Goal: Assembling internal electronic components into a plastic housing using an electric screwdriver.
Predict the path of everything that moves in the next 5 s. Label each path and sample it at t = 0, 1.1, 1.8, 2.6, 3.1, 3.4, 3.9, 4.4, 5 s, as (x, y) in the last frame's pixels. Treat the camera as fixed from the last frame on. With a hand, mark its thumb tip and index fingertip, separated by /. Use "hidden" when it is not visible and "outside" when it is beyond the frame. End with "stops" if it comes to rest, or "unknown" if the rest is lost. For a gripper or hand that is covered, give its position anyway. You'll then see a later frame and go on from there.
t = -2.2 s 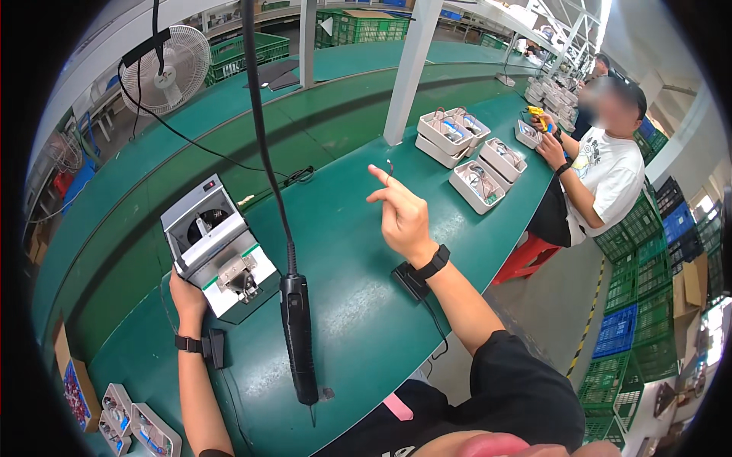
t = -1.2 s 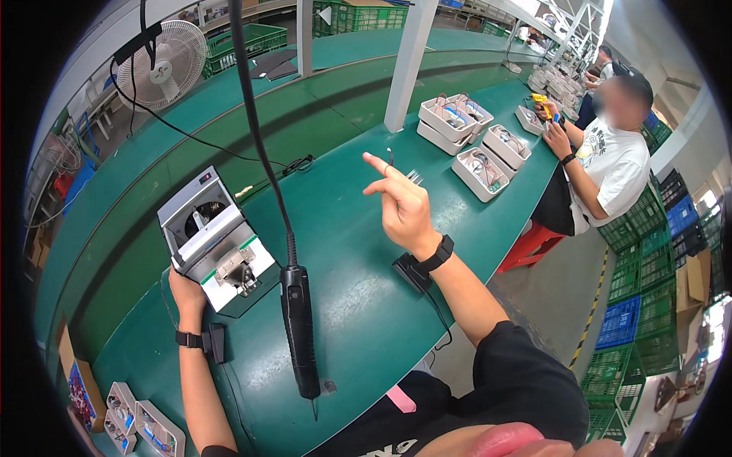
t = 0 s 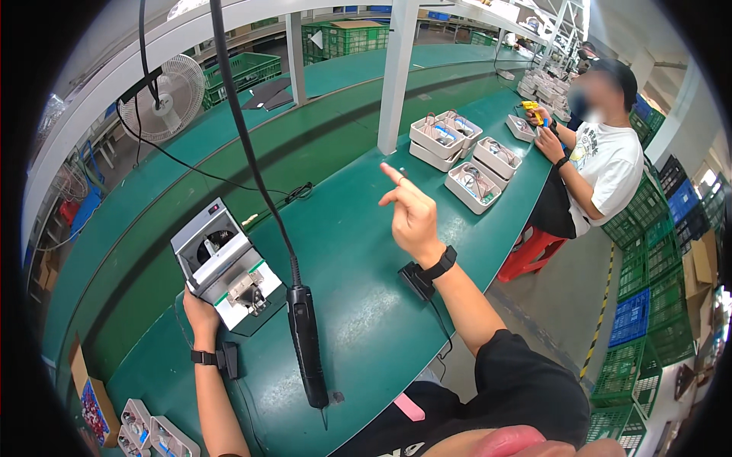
small round speaker with wire: hidden (460, 170) (472, 213) (480, 247) (398, 232) (365, 238) (367, 233) hidden hidden
left hand: (203, 292)/(197, 276) (202, 293)/(198, 277) (204, 292)/(198, 279) (199, 289)/(197, 278) (207, 289)/(200, 274) (209, 290)/(198, 275) (213, 290)/(200, 274) (218, 261)/(212, 254) (216, 276)/(212, 268)
right hand: (402, 198)/(390, 201) (397, 202)/(383, 206) (407, 204)/(392, 206) (482, 219)/(472, 218) (382, 200)/(373, 197) (342, 202)/(335, 194) (359, 184)/(352, 186) (384, 151)/(378, 133) (338, 162)/(334, 150)

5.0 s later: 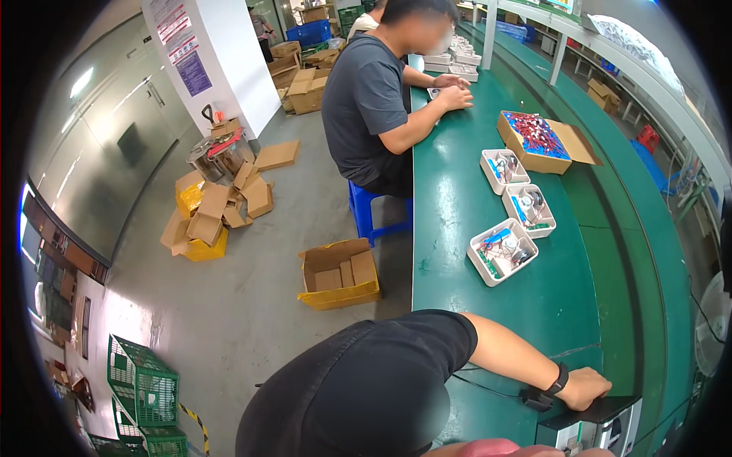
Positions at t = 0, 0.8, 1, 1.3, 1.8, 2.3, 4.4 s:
left hand: (591, 398)/(598, 395) (675, 293)/(714, 282) unknown

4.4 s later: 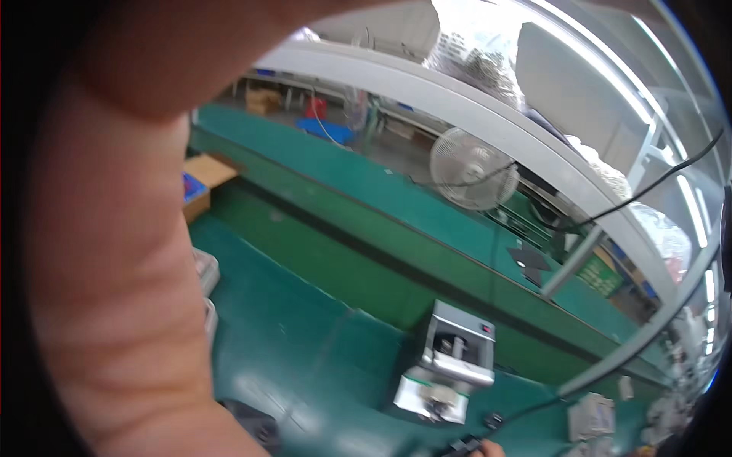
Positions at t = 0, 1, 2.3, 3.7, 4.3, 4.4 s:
black electric screwdriver: (460, 448) outside (554, 441) (427, 452) (392, 456) (394, 446)
white plastic housing with blue battery: (208, 322) (153, 365) outside stops
white plastic housing with blue battery: (204, 272) (204, 272) outside (332, 456) stops
left hand: (127, 237)/(81, 122) (129, 340)/(133, 329) outside outside outside/(334, 428) outside/(332, 428)
right hand: (447, 451)/(446, 441) outside/(488, 443) (509, 416)/(509, 406) (544, 392)/(513, 390) outside/(454, 435) (434, 450)/(430, 427)

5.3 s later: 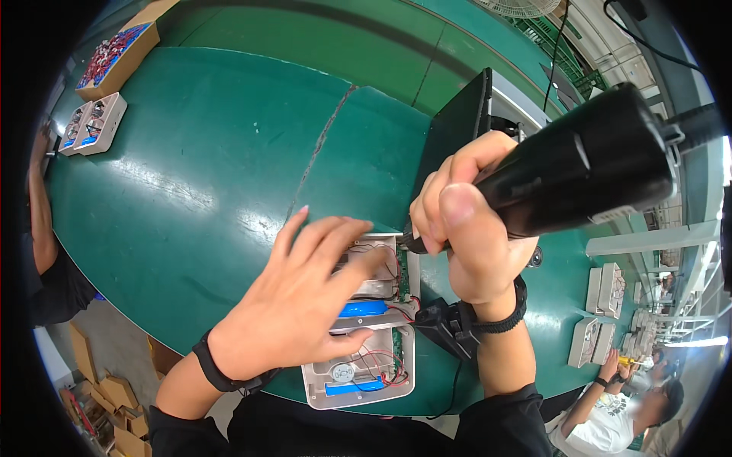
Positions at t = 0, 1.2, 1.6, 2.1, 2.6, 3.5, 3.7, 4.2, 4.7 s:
black electric screwdriver: (538, 183) (547, 350) (541, 343) (543, 318) (640, 286) (592, 389) (598, 397) (600, 414) (597, 403)
white plastic housing with blue battery: (366, 282) (359, 280) (360, 282) (363, 279) (319, 95) (279, 67) stops
left hand: (362, 330)/(378, 256) (370, 341)/(387, 295) (373, 344)/(388, 296) (381, 342)/(393, 290) (326, 154)/(340, 91) (388, 384)/(394, 361) (390, 374)/(390, 357) (380, 358)/(390, 345) (386, 354)/(389, 345)
right hand: (442, 195)/(463, 190) (495, 402)/(509, 331) (471, 393)/(490, 328) (483, 365)/(494, 309) (659, 294)/(631, 253) (561, 449)/(559, 396) outside/(591, 413) outside/(581, 434) (574, 445)/(555, 418)

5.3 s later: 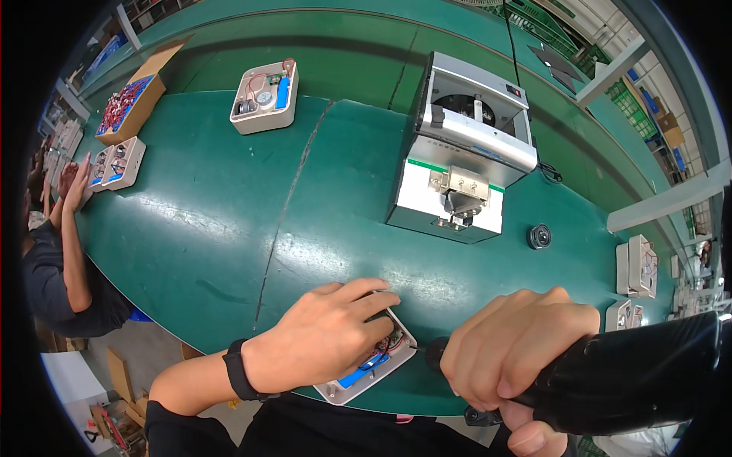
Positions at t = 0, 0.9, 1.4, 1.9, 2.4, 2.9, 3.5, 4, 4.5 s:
black electric screwdriver: (578, 371) (564, 378) (511, 386) (456, 416) (617, 331) (595, 242) (531, 213) (607, 248) (613, 191)
white plastic housing with blue battery: (364, 354) (361, 354) (359, 355) (362, 354) (356, 329) (376, 291) (372, 288) (347, 221) (263, 79)
left hand: (372, 344)/(377, 333) (369, 337)/(369, 329) (377, 337)/(372, 333) (378, 341)/(373, 334) (355, 358)/(362, 286) (374, 331)/(402, 254) (374, 326)/(398, 250) (311, 232)/(363, 175) (304, 88)/(289, 59)
right hand: (492, 455)/(512, 394) (461, 451)/(486, 386) (422, 441)/(445, 380) (393, 453)/(420, 398) (607, 368)/(606, 300) (558, 255)/(549, 229) (430, 238)/(457, 227) (608, 241)/(590, 219) (552, 126)/(529, 112)

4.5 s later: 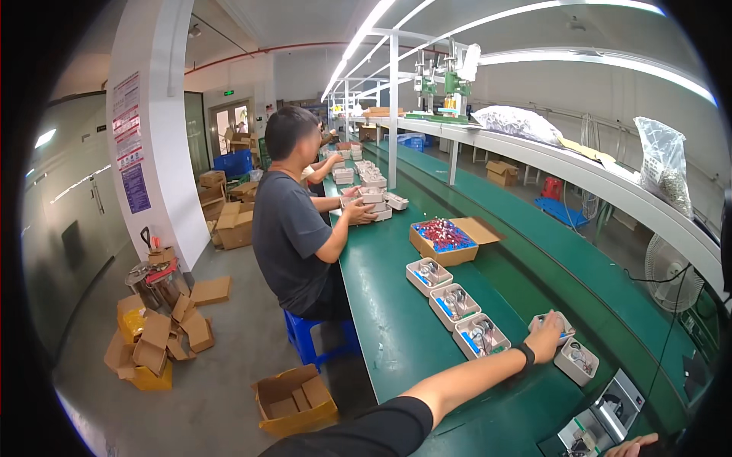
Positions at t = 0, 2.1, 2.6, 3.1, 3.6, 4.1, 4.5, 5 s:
black electric screwdriver: (646, 450) (595, 420) (561, 415) (590, 417) hidden (645, 437) (622, 456) (619, 456)
white plastic housing with blue battery: (551, 329) (636, 374) stops
white plastic housing with blue battery: (482, 339) hidden hidden hidden outside stops
white plastic housing with blue battery: (454, 305) hidden hidden (524, 404) outside outside stops
right hand: (638, 418)/(636, 413) (582, 433)/(592, 423) (551, 438)/(561, 438) (578, 432)/(588, 431) unknown

